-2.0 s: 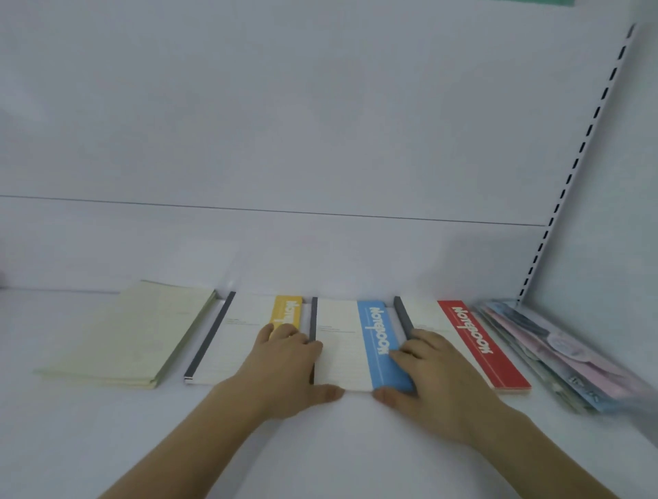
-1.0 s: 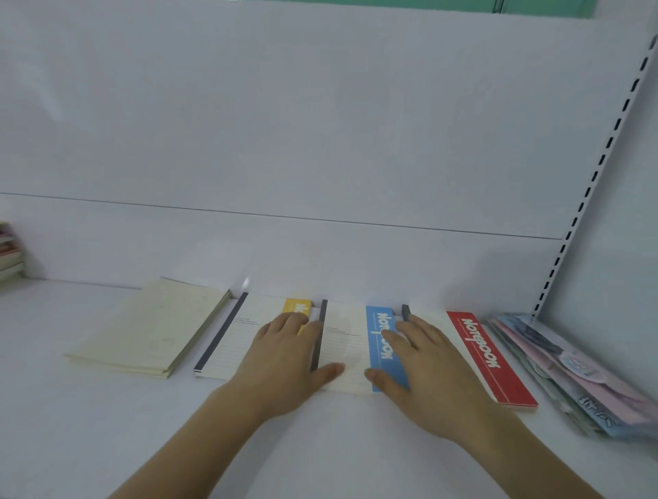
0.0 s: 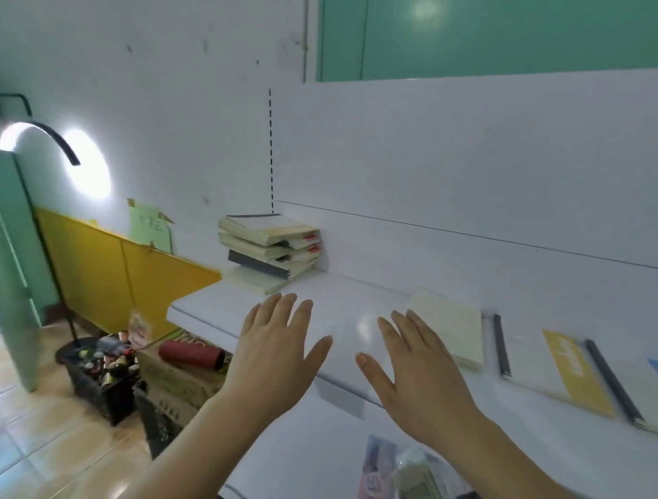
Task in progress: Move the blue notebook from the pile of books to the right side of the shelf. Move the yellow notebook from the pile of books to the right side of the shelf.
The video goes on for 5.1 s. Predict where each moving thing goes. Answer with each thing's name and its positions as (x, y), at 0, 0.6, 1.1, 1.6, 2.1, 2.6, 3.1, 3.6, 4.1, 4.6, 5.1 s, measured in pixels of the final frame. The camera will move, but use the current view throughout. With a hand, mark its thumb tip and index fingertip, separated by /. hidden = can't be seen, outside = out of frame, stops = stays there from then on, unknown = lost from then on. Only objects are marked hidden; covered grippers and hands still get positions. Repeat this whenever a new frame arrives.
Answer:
yellow-striped notebook: (269, 224) (269, 224) (272, 226) (292, 210) (272, 190) (252, 201) (255, 197) (257, 178) (290, 196) hidden hidden
yellow-striped notebook: hidden hidden hidden hidden (242, 223) (252, 216) (284, 180) (237, 182) (264, 196) (333, 237) (495, 318)
left hand: (331, 331)/(311, 291) (252, 249)/(241, 224) (262, 223)/(255, 226) (247, 210)/(255, 212) (238, 186)/(241, 182) (219, 191)/(222, 186) (221, 187)/(224, 182) (240, 186)/(241, 184) (273, 211)/(277, 206) (334, 246)/(344, 248) (473, 319)/(464, 324)
right hand: (365, 349)/(381, 306) (274, 247)/(291, 241) (280, 221)/(291, 246) (300, 212)/(302, 213) (276, 190)/(274, 198) (276, 224)/(286, 236) (325, 190)/(329, 195) (286, 198)/(288, 204) (309, 218)/(312, 213) (375, 288)/(386, 251) (506, 397)/(574, 343)

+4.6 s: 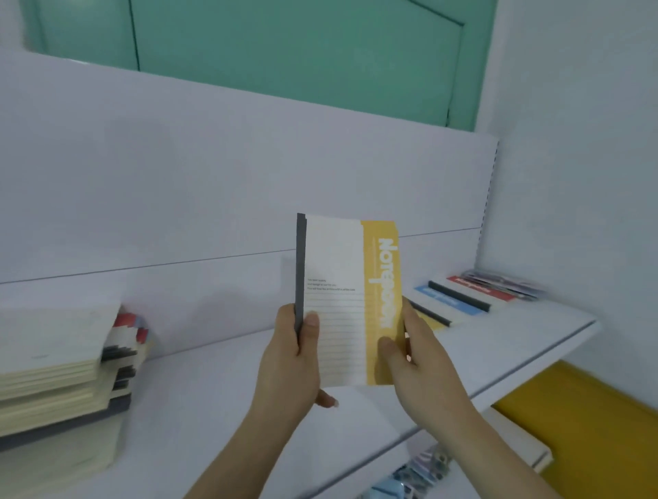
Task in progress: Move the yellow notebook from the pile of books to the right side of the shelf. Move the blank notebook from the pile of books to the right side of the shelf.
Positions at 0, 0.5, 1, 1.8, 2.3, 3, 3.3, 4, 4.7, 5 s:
yellow-striped notebook: (352, 300) (473, 306) (435, 297) (411, 314) (405, 316) stops
cream constellation notebook: (49, 337) (49, 337) (49, 337) (49, 337) (49, 337) (49, 337) (49, 337) (49, 337) (76, 340) (112, 280)
left hand: (311, 310)/(315, 307) (441, 313)/(430, 321) (426, 304)/(387, 283) (421, 336)/(392, 330) (415, 336)/(389, 332) (406, 320)/(378, 321) (370, 342)/(340, 341) (113, 397)/(39, 370) (84, 380)/(56, 374) (15, 332)/outside
right hand: (385, 331)/(381, 290) (494, 352)/(500, 297) (456, 327)/(447, 289) (441, 329)/(416, 311) (436, 329)/(417, 313) (428, 320)/(407, 311) (414, 332)/(380, 311) (193, 385)/(183, 355) (117, 326)/(137, 349) (134, 279)/(146, 290)

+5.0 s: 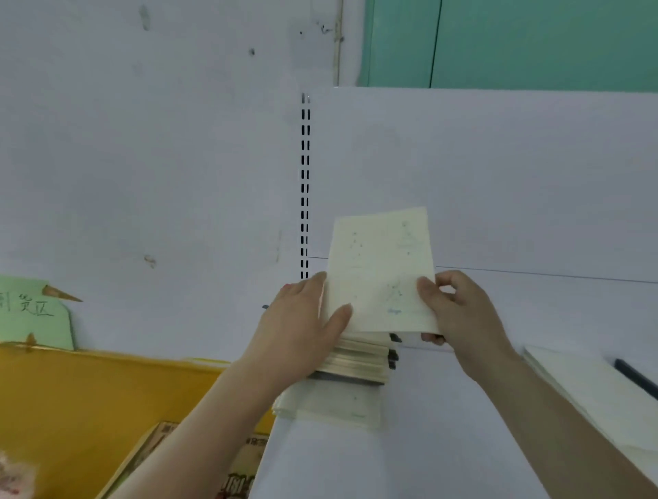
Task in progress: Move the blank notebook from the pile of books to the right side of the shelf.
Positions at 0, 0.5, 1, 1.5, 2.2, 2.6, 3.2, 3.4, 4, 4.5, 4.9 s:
cream constellation notebook: (380, 272) (310, 270) (301, 284) (328, 278) (407, 276) hidden hidden hidden hidden hidden hidden
cream constellation notebook: hidden (367, 325) (379, 317) (414, 275) (465, 323) (553, 354) (543, 381) (514, 386) (506, 397) (511, 397) (505, 398)
left hand: (350, 301)/(329, 266) (284, 264)/(282, 251) (276, 274)/(275, 263) (317, 266)/(322, 259) (434, 312)/(441, 302) (510, 337)/(511, 337) (505, 364)/(487, 346) (478, 370)/(465, 354) (502, 406)/(462, 394) (539, 453)/(466, 394) (504, 387)/(477, 356)
right hand: (422, 278)/(425, 290) (389, 299)/(403, 330) (392, 324)/(403, 339) (460, 279)/(458, 280) (527, 342)/(512, 323) (611, 384)/(624, 337) (591, 452)/(576, 366) (560, 452)/(546, 379) (546, 447)/(537, 401) (553, 448)/(541, 407) (533, 409)/(516, 385)

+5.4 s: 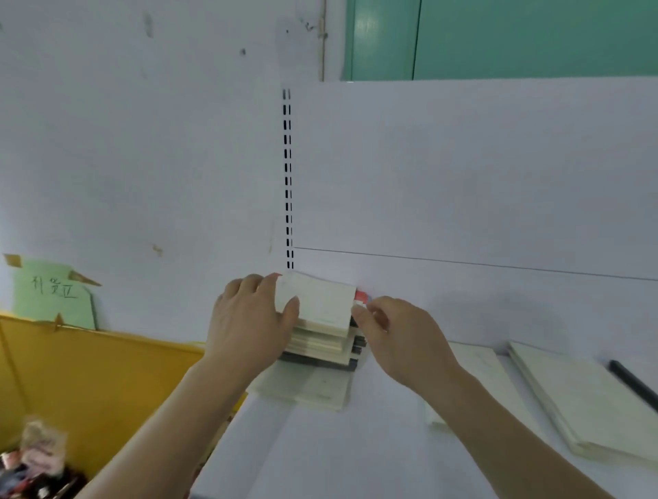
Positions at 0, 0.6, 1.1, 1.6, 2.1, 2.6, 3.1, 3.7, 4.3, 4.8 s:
cream constellation notebook: (311, 300) (320, 301) (298, 232) (268, 259) (285, 259) (332, 261) (367, 281) (445, 299) (429, 297) (472, 318)
cream constellation notebook: hidden hidden (301, 312) (311, 306) (367, 286) (398, 267) (427, 307) (538, 337) (479, 386) (479, 388)
left hand: (293, 296)/(273, 276) (295, 313)/(289, 272) (264, 241)/(268, 232) (239, 258)/(241, 249) (256, 259)/(258, 249) (325, 276)/(333, 262) (373, 303)/(381, 293) (449, 311)/(463, 314) (400, 297)/(413, 293) (437, 310)/(452, 315)
right hand: (358, 304)/(364, 310) (341, 305)/(351, 308) (348, 240)/(346, 240) (341, 304)/(359, 337) (408, 287)/(403, 284) (450, 286)/(443, 273) (482, 332)/(469, 318) (594, 355)/(582, 349) (514, 371)/(516, 382) (543, 358)/(543, 375)

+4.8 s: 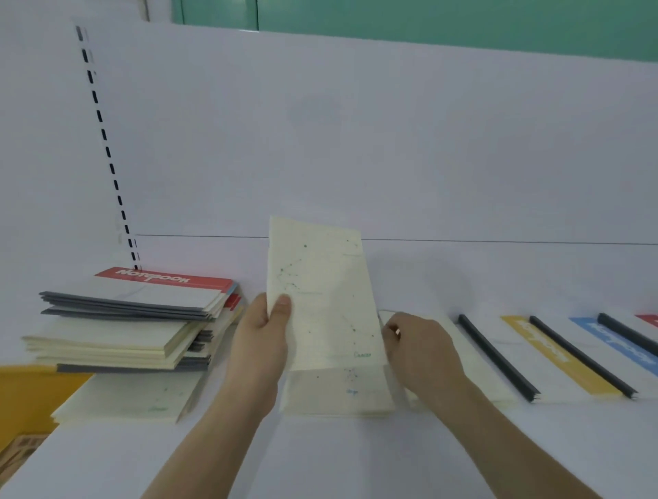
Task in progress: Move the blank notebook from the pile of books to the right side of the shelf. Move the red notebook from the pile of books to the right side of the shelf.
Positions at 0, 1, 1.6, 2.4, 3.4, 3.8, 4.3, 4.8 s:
cream constellation notebook: (323, 296) (439, 352) (428, 351) stops
red-striped notebook: (144, 287) (144, 287) (144, 287) (158, 289) (140, 235) (55, 238) (86, 227) (81, 208)
red-striped notebook: hidden hidden hidden hidden hidden (143, 293) (110, 192) (111, 237)
left hand: (283, 293)/(298, 296) (424, 349)/(405, 358) (383, 341)/(367, 329) (107, 310)/(104, 309) (62, 248)/(82, 241) outside outside (64, 251)/(78, 239)
right hand: (390, 326)/(390, 342) (486, 346)/(483, 354) (440, 343)/(436, 328) (167, 304)/(183, 285) (114, 295)/(135, 269) (157, 308)/(179, 318) (146, 240)/(163, 234) (82, 336)/(102, 274)

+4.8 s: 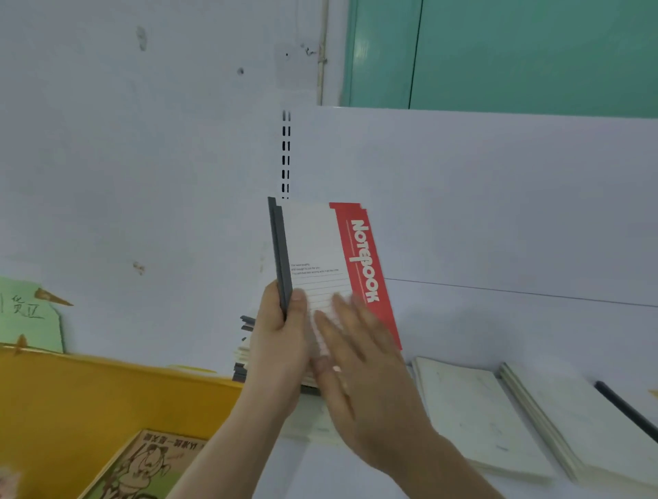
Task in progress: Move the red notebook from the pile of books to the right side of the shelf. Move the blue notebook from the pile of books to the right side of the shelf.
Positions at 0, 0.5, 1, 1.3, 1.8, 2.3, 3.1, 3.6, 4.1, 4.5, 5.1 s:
red-striped notebook: (332, 278) (435, 320) outside outside outside outside outside outside outside outside hidden
left hand: (295, 286)/(305, 276) (385, 319)/(405, 326) outside outside outside outside outside outside outside outside outside
right hand: (318, 358)/(322, 307) (439, 413)/(482, 330) outside outside outside outside outside outside outside outside outside/(606, 485)

